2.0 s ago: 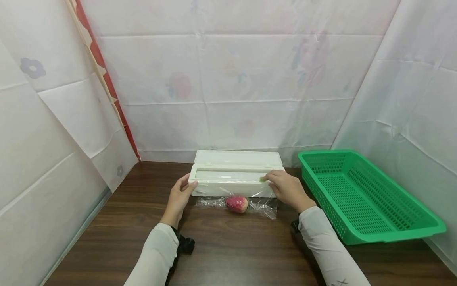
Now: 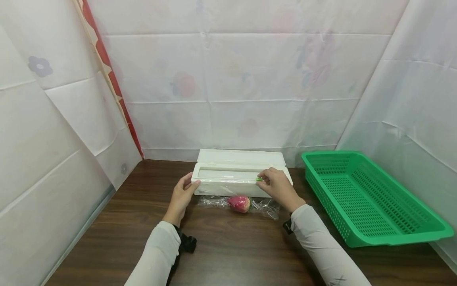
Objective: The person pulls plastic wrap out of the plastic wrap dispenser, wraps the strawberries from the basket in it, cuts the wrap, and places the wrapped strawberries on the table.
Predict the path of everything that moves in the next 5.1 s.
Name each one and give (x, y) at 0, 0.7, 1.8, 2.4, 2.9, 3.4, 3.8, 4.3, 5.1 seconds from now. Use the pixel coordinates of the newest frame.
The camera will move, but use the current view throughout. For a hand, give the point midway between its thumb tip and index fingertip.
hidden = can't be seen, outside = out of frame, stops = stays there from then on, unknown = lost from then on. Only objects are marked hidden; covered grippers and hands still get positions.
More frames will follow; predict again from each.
small green cutter slider: (259, 180) (258, 180) (250, 179) (245, 179) (244, 179) (244, 179) (244, 179) (243, 178) (236, 179)
right hand: (252, 181) (251, 182) (248, 182) (245, 182) (244, 177) (237, 182) (238, 182) (238, 182) (234, 181)

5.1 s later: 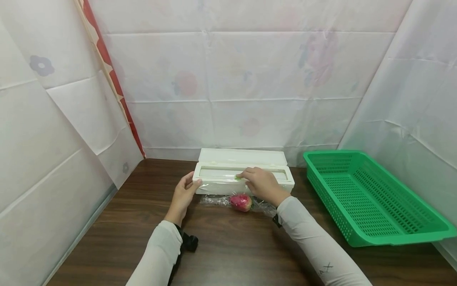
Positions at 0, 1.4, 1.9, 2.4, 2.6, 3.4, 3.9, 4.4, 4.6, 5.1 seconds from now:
small green cutter slider: (238, 178) (230, 177) (231, 177) (230, 178) (228, 177) (222, 177) stops
right hand: (235, 180) (231, 178) (225, 181) (224, 181) (223, 181) (221, 179) (220, 178) (217, 178) (215, 178) (214, 180)

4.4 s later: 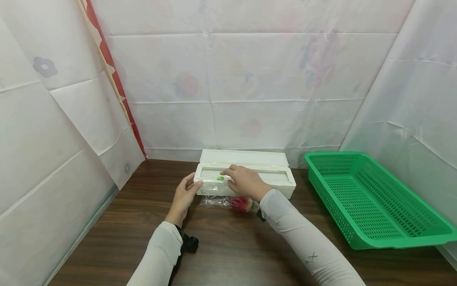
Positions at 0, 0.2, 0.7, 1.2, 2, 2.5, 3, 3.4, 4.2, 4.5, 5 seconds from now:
small green cutter slider: (220, 178) (220, 178) (220, 178) (219, 179) (215, 178) (212, 178) (211, 178) (212, 178) (207, 179) stops
right hand: (218, 179) (216, 179) (214, 181) (214, 181) (213, 180) (211, 179) (208, 179) (205, 180) stops

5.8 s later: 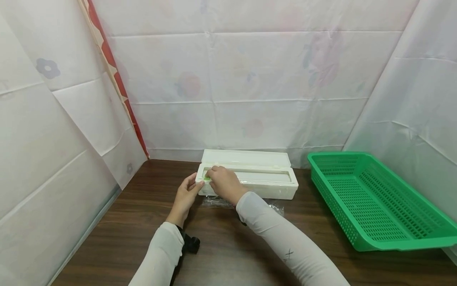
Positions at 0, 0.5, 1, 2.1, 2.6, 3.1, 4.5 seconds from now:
clear plastic wrap sheet: (225, 203) (225, 203) (225, 203) (225, 203) (225, 203) (225, 203) (243, 202)
left hand: (193, 178) (193, 177) (194, 177) (192, 178) (190, 175) (200, 170) (231, 202)
right hand: (202, 180) (202, 179) (198, 181) (215, 171) (237, 169) (247, 172) (244, 204)

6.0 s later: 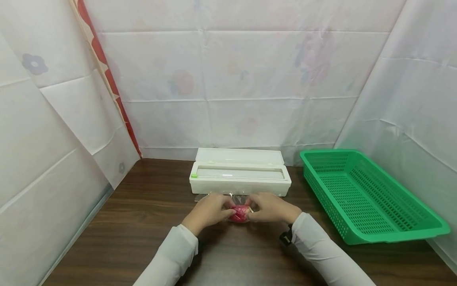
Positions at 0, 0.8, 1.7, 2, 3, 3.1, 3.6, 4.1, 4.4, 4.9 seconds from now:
clear plastic wrap sheet: (240, 208) (241, 219) (241, 217) (241, 218) (241, 215) (241, 216) (242, 217) (240, 215) stops

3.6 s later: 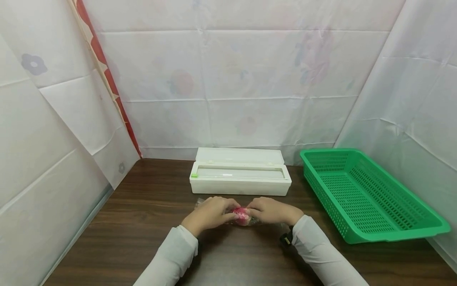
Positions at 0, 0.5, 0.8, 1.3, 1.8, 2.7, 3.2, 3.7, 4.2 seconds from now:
red strawberry: (242, 215) (240, 213) (240, 213) (241, 211) (239, 212) (240, 213) (239, 205) (239, 197) (235, 184)
clear plastic wrap sheet: (242, 216) (240, 214) (241, 214) (241, 212) (240, 212) (240, 213) (239, 205) (239, 197) (237, 185)
left hand: (233, 213) (233, 211) (231, 209) (229, 208) (227, 209) (231, 215) (231, 206) (231, 198) (226, 186)
right hand: (239, 213) (237, 212) (239, 216) (238, 213) (236, 212) (236, 212) (240, 209) (246, 197) (245, 180)

